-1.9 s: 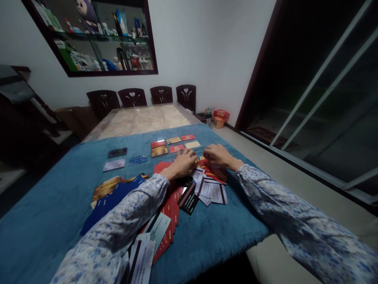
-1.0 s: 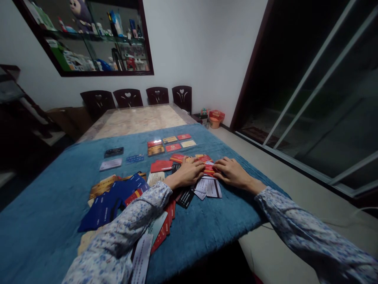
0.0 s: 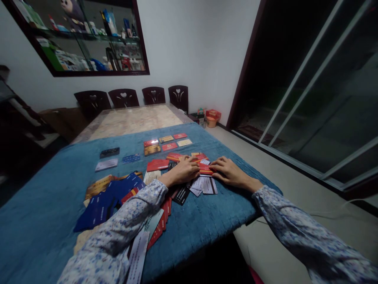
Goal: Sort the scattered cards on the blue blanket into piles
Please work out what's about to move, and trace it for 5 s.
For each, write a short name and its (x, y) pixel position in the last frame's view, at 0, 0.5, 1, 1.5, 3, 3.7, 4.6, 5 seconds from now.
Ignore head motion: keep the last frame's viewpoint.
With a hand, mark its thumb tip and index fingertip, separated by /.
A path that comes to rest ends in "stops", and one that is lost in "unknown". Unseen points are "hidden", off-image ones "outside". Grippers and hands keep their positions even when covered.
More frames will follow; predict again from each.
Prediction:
red card with stripe and lines of text: (205, 169) (205, 167) (205, 163) (206, 162) (203, 161) (202, 161) (187, 163) (176, 162)
left hand: (199, 172)/(198, 175) (197, 166)/(200, 168) (193, 162)/(198, 165) (194, 161)/(201, 162) (192, 165)/(199, 154) (191, 167)/(196, 160) (179, 169)/(184, 162) (169, 170)/(170, 164)
right hand: (211, 174)/(207, 170) (213, 168)/(207, 168) (212, 165)/(207, 161) (213, 164)/(207, 157) (208, 166)/(206, 154) (206, 168)/(204, 157) (193, 168)/(189, 160) (183, 167)/(180, 161)

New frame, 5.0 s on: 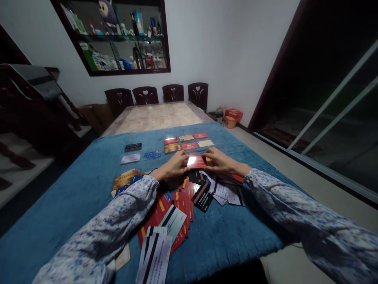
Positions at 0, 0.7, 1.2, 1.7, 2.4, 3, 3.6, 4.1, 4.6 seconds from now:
red card with stripe and lines of text: (196, 162) (179, 153) (172, 145) (170, 141) stops
left hand: (189, 170)/(190, 164) (172, 160)/(175, 155) (167, 153)/(168, 149) (166, 146)/(166, 143) (166, 145)/(166, 144) (165, 146)/(166, 146) (166, 147)/(167, 145) (165, 146)/(168, 146) (161, 145)/(167, 144)
right hand: (203, 168)/(200, 161) (187, 158)/(186, 154) (181, 151)/(180, 148) (179, 143)/(177, 141) (178, 143)/(177, 141) (178, 143)/(177, 143) (179, 144)/(176, 143) (179, 144)/(176, 143) (181, 140)/(175, 136)

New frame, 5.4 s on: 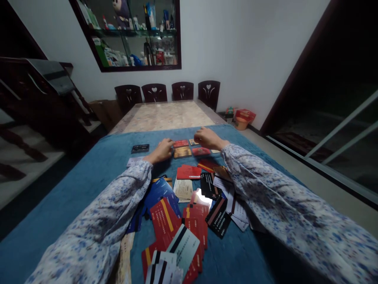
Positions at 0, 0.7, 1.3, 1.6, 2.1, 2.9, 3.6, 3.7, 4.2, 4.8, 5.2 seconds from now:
left hand: (171, 150)/(176, 146) (174, 162)/(181, 157) (181, 176)/(184, 171) (182, 178)/(183, 176) (181, 179)/(180, 182) (181, 179)/(182, 180) (180, 176)/(179, 180) (180, 177)/(179, 180) (182, 176)/(179, 180) (180, 171)/(186, 165) (178, 173)/(185, 165)
right hand: (196, 140)/(195, 142) (198, 156)/(197, 157) (194, 176)/(194, 170) (193, 180)/(192, 174) (195, 178)/(194, 177) (193, 180)/(193, 176) (192, 175)/(194, 177) (192, 176)/(194, 178) (194, 175)/(195, 177) (198, 167)/(193, 164) (199, 170)/(193, 162)

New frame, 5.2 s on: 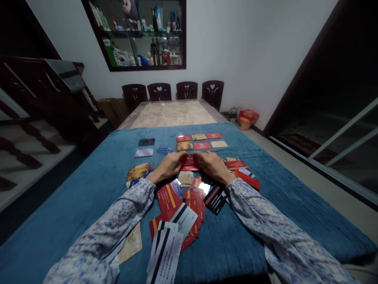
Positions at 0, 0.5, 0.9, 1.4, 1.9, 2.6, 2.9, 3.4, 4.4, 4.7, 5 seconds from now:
red card with gold emblem: (190, 160) (190, 158) (191, 157) (200, 149) (209, 142) (215, 133) stops
left hand: (181, 163)/(187, 157) (182, 165)/(186, 154) (183, 165)/(186, 154) (191, 158)/(194, 149) (201, 151)/(201, 146) (208, 140)/(206, 138) (210, 139)/(208, 136) (209, 138)/(208, 138) (208, 139)/(207, 138) (209, 137)/(208, 136) (210, 136)/(210, 135)
right hand: (200, 161)/(194, 154) (197, 164)/(193, 152) (199, 162)/(195, 152) (206, 157)/(202, 148) (215, 148)/(211, 144) (221, 138)/(218, 136) (221, 137)/(218, 135) (219, 137)/(217, 135) (220, 136)/(217, 138) (220, 136)/(217, 136) (222, 136)/(219, 135)

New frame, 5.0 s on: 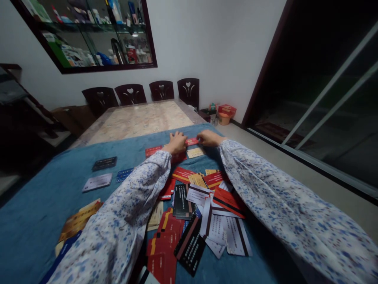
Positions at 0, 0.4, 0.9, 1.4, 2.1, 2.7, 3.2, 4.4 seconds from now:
red card with stripe and lines of text: (228, 203) (228, 203) (228, 203) (228, 203) (226, 200) (226, 200) (225, 201) (217, 185)
left hand: (186, 145)/(187, 143) (189, 148)/(191, 149) (194, 165)/(196, 168) (204, 183)/(206, 185) (213, 200)/(216, 200) (213, 196)/(210, 197) (211, 196)/(210, 200) (199, 181)/(208, 176)
right hand: (200, 142)/(197, 141) (203, 144)/(200, 145) (208, 156)/(206, 159) (218, 171)/(216, 173) (231, 205)/(231, 201) (232, 202)/(231, 200) (231, 203)/(230, 199) (229, 184)/(220, 174)

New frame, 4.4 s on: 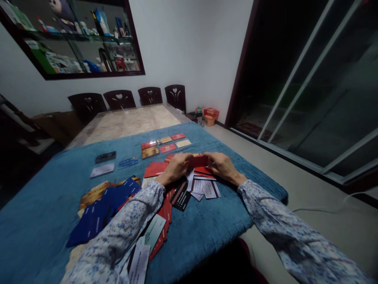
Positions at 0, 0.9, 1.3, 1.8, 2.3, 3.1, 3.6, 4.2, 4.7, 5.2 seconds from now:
red card with stripe and lines of text: (198, 161) (197, 160) (197, 161) (198, 161) (194, 160) (170, 154) (157, 151) (149, 146) stops
left hand: (186, 162)/(193, 159) (187, 167)/(192, 157) (188, 168)/(192, 156) (189, 168)/(192, 159) (185, 168)/(187, 162) (163, 163)/(165, 158) (151, 159)/(154, 154) (145, 152)/(145, 150) (143, 150)/(144, 148) (143, 151)/(143, 152)
right hand: (208, 162)/(202, 156) (206, 165)/(200, 154) (205, 165)/(200, 154) (205, 166)/(200, 156) (201, 165)/(197, 156) (180, 160)/(177, 155) (169, 154)/(166, 153) (160, 147)/(158, 146) stops

